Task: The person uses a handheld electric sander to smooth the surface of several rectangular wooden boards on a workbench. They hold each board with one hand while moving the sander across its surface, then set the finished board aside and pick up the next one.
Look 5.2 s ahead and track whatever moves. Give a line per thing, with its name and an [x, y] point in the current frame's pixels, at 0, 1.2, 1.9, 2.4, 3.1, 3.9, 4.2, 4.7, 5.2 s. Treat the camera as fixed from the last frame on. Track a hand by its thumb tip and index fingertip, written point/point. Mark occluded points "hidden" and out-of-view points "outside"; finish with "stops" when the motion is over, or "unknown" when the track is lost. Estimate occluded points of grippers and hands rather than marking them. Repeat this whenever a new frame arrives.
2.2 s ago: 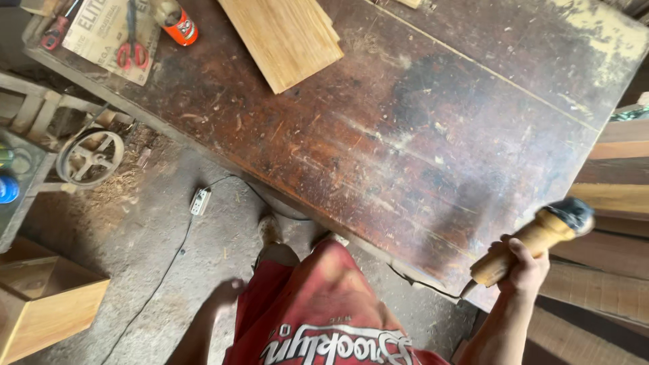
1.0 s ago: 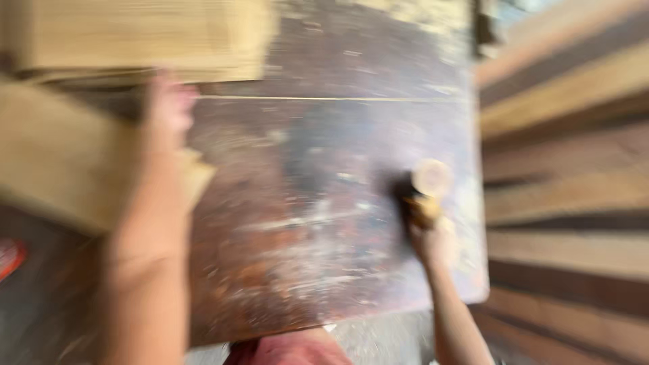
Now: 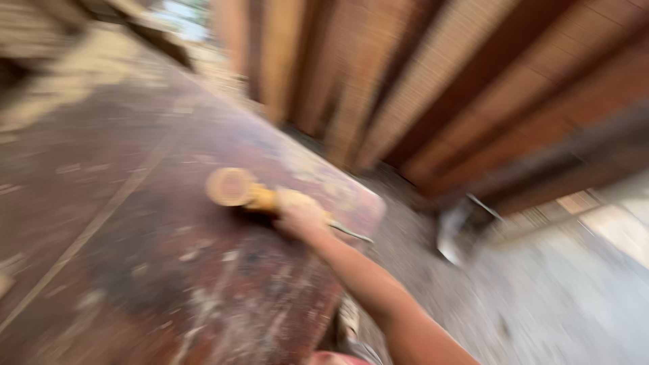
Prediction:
yellow electric sander: [262, 200] [256, 177] [266, 176] [273, 180] [270, 179] [270, 175] [263, 169] [269, 166] [270, 174]
rectangular wooden board: hidden hidden outside outside outside outside [83, 204] [183, 240] [183, 240]
left hand: [20, 325]/[1, 333] outside [21, 326]/outside outside [6, 325]/outside [28, 338]/outside [120, 261]/[113, 247] outside outside
right hand: [275, 216]/[276, 185] [258, 203]/[269, 181] [264, 203]/[275, 179] [268, 205]/[275, 176] [263, 195]/[272, 169] [260, 194]/[269, 167] [256, 191]/[268, 166] [263, 191]/[275, 165] [263, 197]/[271, 168]

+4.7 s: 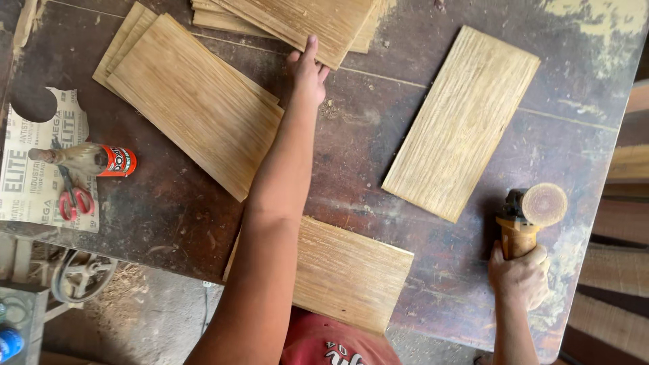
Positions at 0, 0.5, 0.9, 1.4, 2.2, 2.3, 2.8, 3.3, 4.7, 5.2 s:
yellow electric sander: [520, 237] [509, 239] [512, 233] [500, 239] [491, 246] [486, 242] [491, 246] [491, 246] [474, 255] [464, 270]
rectangular wooden board: [461, 124] [461, 124] [461, 124] [461, 124] [461, 124] [461, 124] [465, 128] [431, 149] stops
small stack of wooden boards: [304, 18] [329, 40] [460, 87] [470, 98] [477, 110] [482, 111] [545, 103] [539, 103] [564, 190] [564, 190]
rectangular wooden board: hidden [270, 14] [270, 14] [270, 14] [270, 14] [270, 14] [270, 14] [270, 14] [238, 22] [258, 27]
left hand: [311, 39]/[298, 53] [321, 80]/[315, 61] [432, 138]/[428, 137] [445, 117]/[407, 85] [454, 94]/[422, 71] [464, 100]/[433, 80] [452, 174]/[450, 141] [430, 188]/[420, 156] [341, 64]/[342, 37] [320, 97]/[313, 45]
right hand: [494, 244]/[533, 252] [486, 245]/[526, 247] [487, 245]/[524, 252] [478, 246]/[516, 248] [476, 258]/[513, 258] [473, 264]/[510, 256] [553, 227]/[564, 216] [569, 151]/[591, 139] [458, 260]/[492, 254] [447, 276]/[478, 274]

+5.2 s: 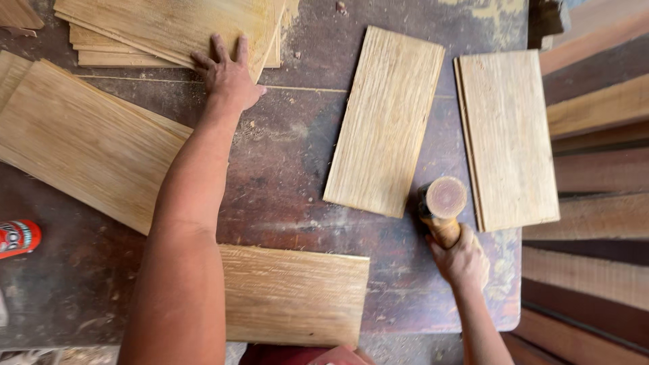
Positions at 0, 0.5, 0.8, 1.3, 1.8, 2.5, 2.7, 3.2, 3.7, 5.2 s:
yellow electric sander: [443, 227] [434, 223] [428, 213] [442, 219] [444, 211] [448, 206] [459, 205] [507, 258] [475, 261] outside
rectangular wooden board: [279, 295] [279, 295] [279, 295] [279, 295] [279, 295] [279, 295] [279, 295] [279, 295] [288, 289] [302, 269]
rectangular wooden board: [384, 122] [384, 122] [384, 122] [384, 122] [384, 122] [392, 119] [379, 124] [380, 146] [396, 165] hidden
rectangular wooden board: [172, 22] [251, 16] [357, 23] [382, 46] [425, 18] [441, 16] [441, 16] [441, 16] hidden hidden
left hand: [262, 89]/[240, 36] [346, 59]/[345, 46] [457, 72]/[463, 64] [348, 64]/[294, 30] [350, 9]/outside [362, 103]/[349, 97] [344, 112]/[333, 107] [356, 167]/[350, 161] [279, 267]/[268, 236] outside
right hand: [429, 237]/[457, 227] [423, 236]/[452, 226] [420, 236]/[447, 225] [441, 232]/[467, 206] [438, 226]/[463, 211] [444, 226]/[466, 213] [457, 234]/[479, 217] [494, 284]/[507, 266] [455, 281]/[486, 267] outside

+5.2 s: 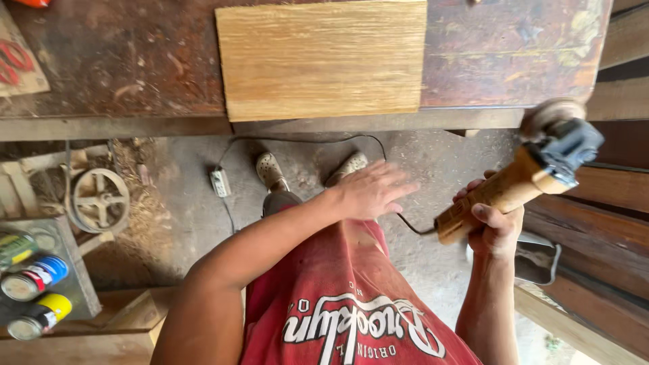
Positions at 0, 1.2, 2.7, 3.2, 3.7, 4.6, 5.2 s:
yellow electric sander: [512, 186] [289, 139] [355, 132] [394, 133] [433, 127] [273, 131] [410, 111]
left hand: [401, 214]/[421, 186] [262, 218]/[278, 205] [255, 55]/outside [253, 60]/[230, 1] [249, 61]/outside [254, 55]/outside [254, 63]/outside
right hand: [480, 208]/[490, 172] [267, 158]/[281, 141] [332, 147]/[344, 142] [374, 148]/[380, 147] [411, 139]/[415, 140] [254, 142]/[268, 141] [392, 116]/[396, 122]

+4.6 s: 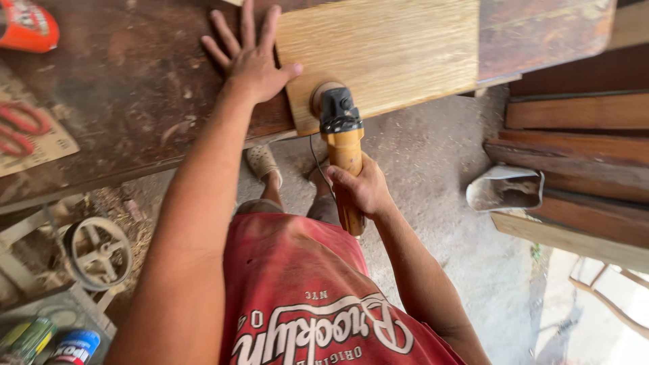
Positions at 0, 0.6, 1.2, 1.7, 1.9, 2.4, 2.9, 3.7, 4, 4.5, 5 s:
yellow electric sander: [345, 152] [473, 110] [474, 130] [424, 142] [486, 131] [338, 143] [422, 114] [424, 127] [497, 108] [388, 141] [358, 126]
left hand: [299, 70]/[272, 4] [304, 79]/[263, 4] [296, 81]/[255, 6] [296, 80]/[254, 5] [301, 80]/[260, 5] [288, 39]/[273, 7] [311, 71]/[276, 0] [302, 72]/[262, 9] [298, 72]/[258, 9] [290, 49]/[287, 14] [291, 41]/[291, 9]
right hand: [330, 168]/[337, 162] [459, 118]/[456, 121] [460, 143]/[459, 140] [415, 163]/[418, 149] [472, 142]/[467, 142] [328, 166]/[331, 153] [407, 125]/[408, 127] [413, 147]/[418, 137] [481, 119]/[478, 121] [378, 165]/[381, 156] [346, 150]/[352, 146]

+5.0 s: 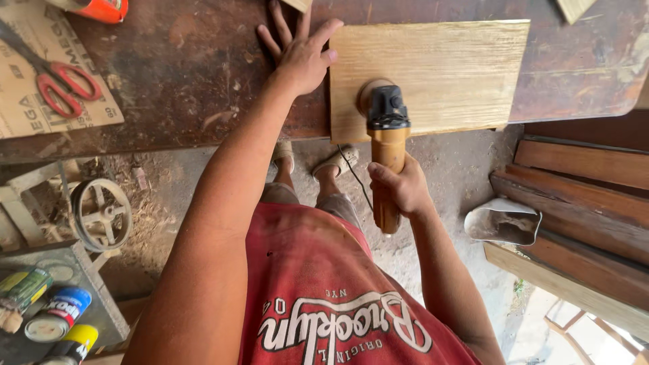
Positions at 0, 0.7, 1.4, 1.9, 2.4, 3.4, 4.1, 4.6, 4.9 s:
yellow electric sander: [387, 148] [459, 139] [483, 151] [524, 121] [520, 124] [517, 157] [441, 144] [479, 150] [438, 154]
left hand: [336, 58]/[340, 29] [340, 67]/[340, 33] [350, 86]/[338, 28] unknown
right hand: [373, 170]/[378, 166] [444, 145]/[444, 146] [466, 163]/[467, 158] [498, 141]/[488, 127] [503, 136]/[491, 135] [503, 159]/[496, 158] [424, 157]/[423, 153] [460, 161]/[458, 158] [427, 169]/[426, 162]

